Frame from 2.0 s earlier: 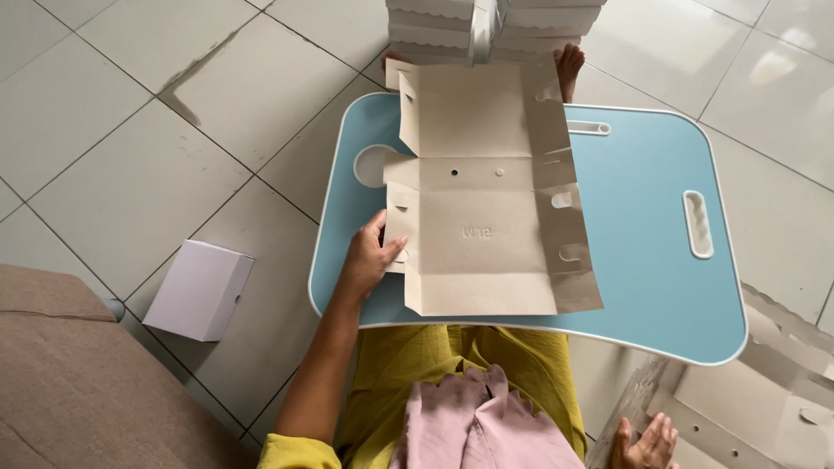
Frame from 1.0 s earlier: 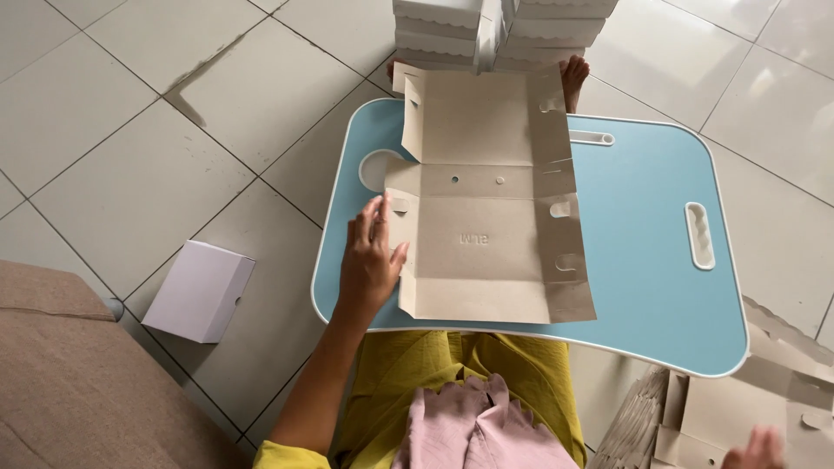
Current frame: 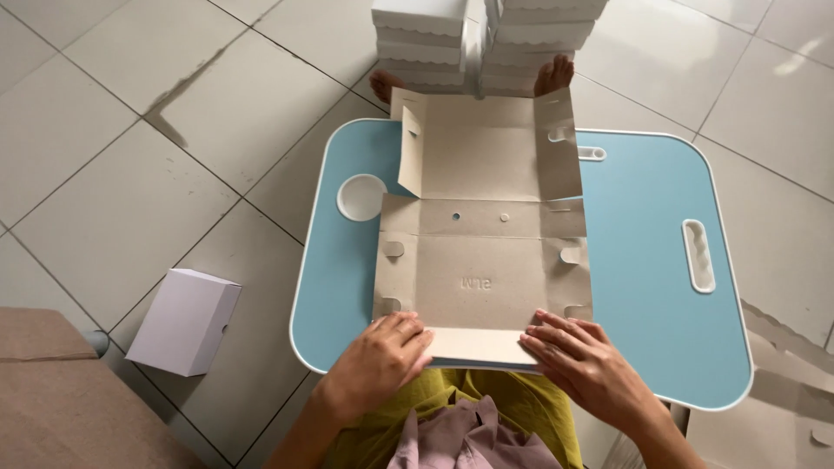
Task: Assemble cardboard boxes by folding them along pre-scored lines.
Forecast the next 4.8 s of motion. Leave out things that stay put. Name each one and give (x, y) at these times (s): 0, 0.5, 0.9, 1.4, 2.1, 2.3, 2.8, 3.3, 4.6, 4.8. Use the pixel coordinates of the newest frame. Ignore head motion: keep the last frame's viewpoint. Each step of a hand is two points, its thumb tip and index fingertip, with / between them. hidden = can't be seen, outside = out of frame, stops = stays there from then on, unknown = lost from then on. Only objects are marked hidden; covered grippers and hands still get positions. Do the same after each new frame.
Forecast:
white and brown cardboard box blank: (480, 228) (489, 228) (489, 223) (488, 221) (483, 233) (484, 231) (480, 240) (480, 248) (474, 217) (476, 211)
left hand: (428, 361)/(434, 331) (416, 315)/(425, 278) (471, 381)/(471, 304) (443, 394)/(432, 297) (444, 307)/(441, 248) (426, 267)/(410, 213) (417, 296)/(428, 253) (392, 371)/(423, 326) (464, 257)/(472, 218) (504, 282)/(510, 238)
right hand: (539, 368)/(519, 339) (552, 315)/(537, 300) (485, 363)/(478, 309) (497, 382)/(530, 302) (518, 377)/(520, 315) (518, 374)/(521, 315) (537, 377)/(525, 330) (556, 378)/(536, 343) (551, 217)/(580, 181) (527, 208)/(544, 163)

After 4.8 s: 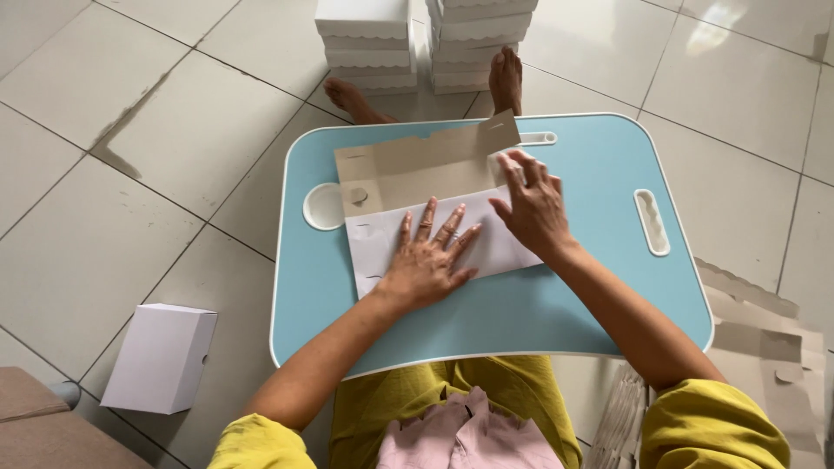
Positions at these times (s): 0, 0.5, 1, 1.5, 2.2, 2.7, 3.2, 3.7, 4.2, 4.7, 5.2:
left hand: (475, 273)/(477, 231) (474, 271)/(480, 227) (424, 226)/(430, 207) (449, 216)/(440, 177) (431, 203)/(427, 166) (417, 201)/(404, 163) (435, 196)/(429, 161) (437, 202)/(439, 166) (442, 203)/(448, 167) (436, 200)/(436, 164) (419, 204)/(416, 167)
right hand: (489, 199)/(498, 154) (430, 154)/(436, 121) (451, 193)/(446, 182) (451, 191)/(449, 179) (436, 188)/(446, 158) (452, 181)/(470, 151) (451, 188)/(466, 157) (453, 190)/(467, 158) (450, 191)/(463, 160) (450, 193)/(457, 162) (473, 182)/(491, 153)

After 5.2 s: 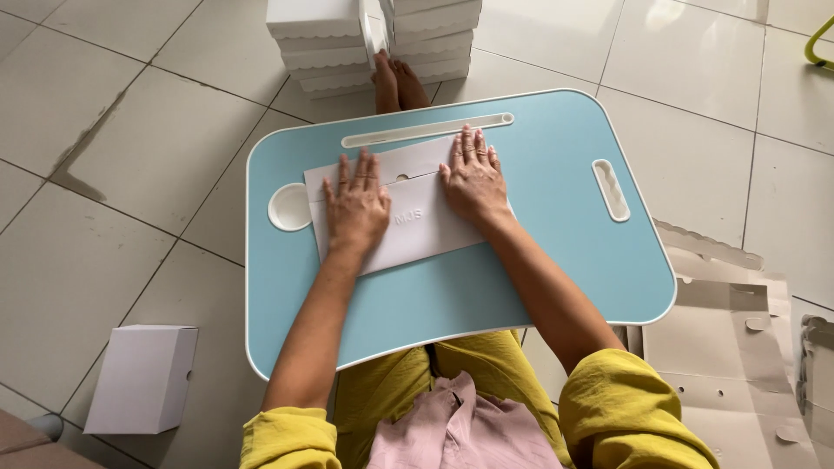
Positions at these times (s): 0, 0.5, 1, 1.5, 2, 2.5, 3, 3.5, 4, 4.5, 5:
left hand: (387, 193)/(381, 158) (369, 195)/(365, 162) (377, 197)/(369, 162) (385, 200)/(379, 165) (376, 199)/(366, 166) (348, 200)/(333, 169) (346, 201)/(333, 168) (348, 201)/(335, 169) (413, 261)/(405, 221) (411, 264)/(400, 220) (391, 191)/(389, 159)
right hand: (438, 167)/(453, 137) (443, 164)/(458, 136) (395, 194)/(395, 161) (407, 180)/(416, 150) (424, 169)/(438, 140) (438, 160)/(457, 133) (359, 194)/(358, 163) (468, 156)/(480, 130) (448, 180)/(442, 146) (443, 205)/(445, 171) (437, 159)/(434, 137)

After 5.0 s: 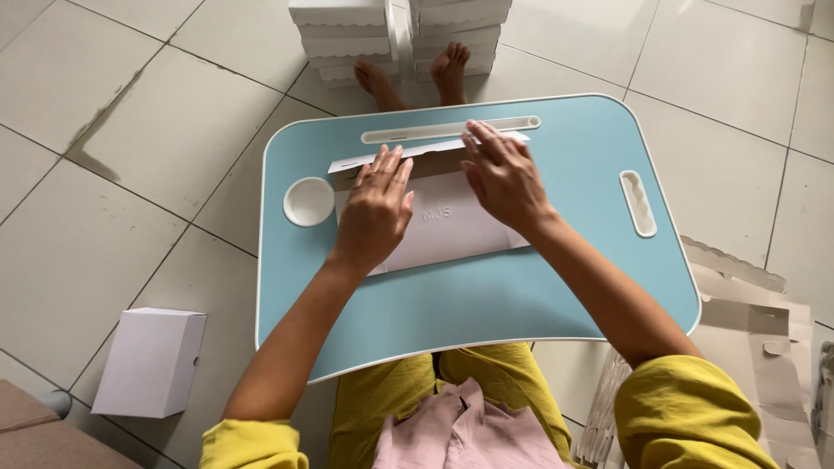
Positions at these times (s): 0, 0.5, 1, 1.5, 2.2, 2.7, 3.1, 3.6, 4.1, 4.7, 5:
white and brown cardboard box blank: (435, 205) (435, 200) (433, 200) (434, 198) (439, 202) (445, 232) stops
left hand: (412, 194)/(413, 161) (426, 204)/(425, 171) (398, 201)/(381, 163) (358, 201)/(339, 164) (356, 215)/(328, 157) (365, 323)/(370, 323) (383, 364)/(384, 304) (372, 357)/(360, 351) (365, 365)/(372, 370) (400, 378)/(379, 317) (406, 352)/(416, 337)
right hand: (463, 163)/(461, 140) (436, 192)/(438, 167) (478, 186)/(490, 148) (525, 171)/(531, 142) (534, 179)/(542, 138) (584, 280)/(569, 278) (580, 322)/(558, 301) (569, 321)/(578, 276) (567, 331)/(561, 340) (539, 371)/(566, 299) (534, 342)/(525, 315)

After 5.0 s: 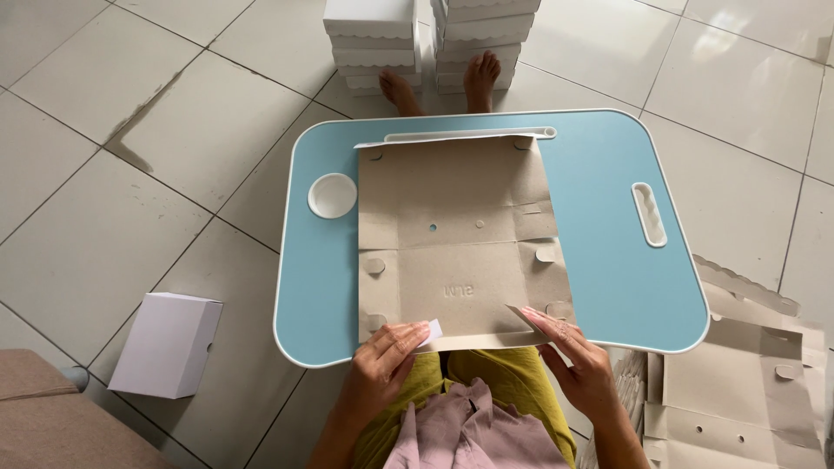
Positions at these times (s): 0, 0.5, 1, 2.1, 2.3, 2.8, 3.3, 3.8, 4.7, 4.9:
left hand: (415, 346)/(427, 331) (427, 352)/(433, 343) (497, 402)/(517, 334) (489, 394)/(511, 340) (404, 321)/(395, 271) (361, 301)/(367, 268) (427, 300)/(430, 265) (434, 300)/(425, 260) (435, 299)/(426, 258) (428, 293)/(415, 248)
right hand: (540, 345)/(533, 317) (536, 343)/(515, 333) (533, 343)/(517, 333) (500, 274)/(500, 273) (501, 274)/(501, 270) (499, 274)/(500, 271) (497, 274)/(500, 270) (497, 276)/(497, 248) (500, 219)/(489, 192) (488, 230)/(478, 206)

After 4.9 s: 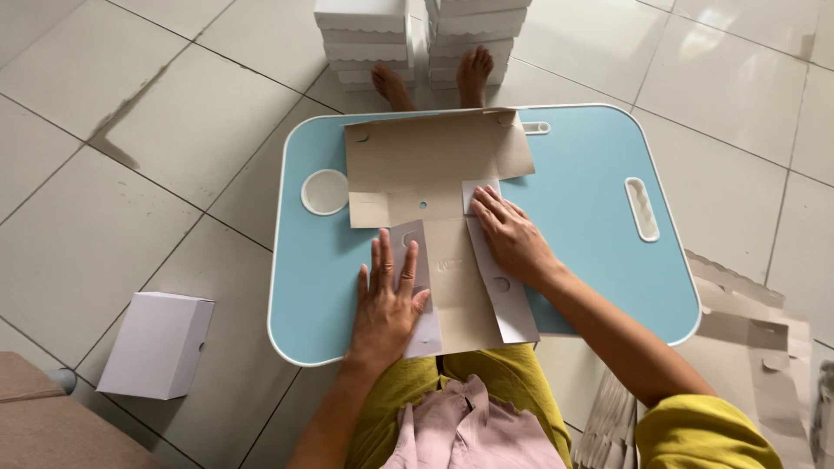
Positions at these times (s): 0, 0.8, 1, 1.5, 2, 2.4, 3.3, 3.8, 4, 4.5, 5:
left hand: (424, 289)/(410, 244) (436, 252)/(417, 209) (438, 248)/(416, 202) (462, 249)/(454, 203) (482, 255)/(483, 214) (483, 255)/(486, 214) (382, 166)/(391, 150) (395, 176)/(368, 148) (395, 172)/(384, 127) (423, 167)/(402, 125) (380, 132)/(358, 96)
right hand: (483, 226)/(473, 202) (464, 235)/(480, 196) (464, 236)/(481, 196) (463, 239)/(478, 195) (538, 156)/(534, 135) (489, 138)/(480, 127) (455, 160)/(460, 141) (476, 153)/(499, 95) (475, 145)/(532, 77) (436, 139)/(453, 112) (495, 112)/(500, 87)

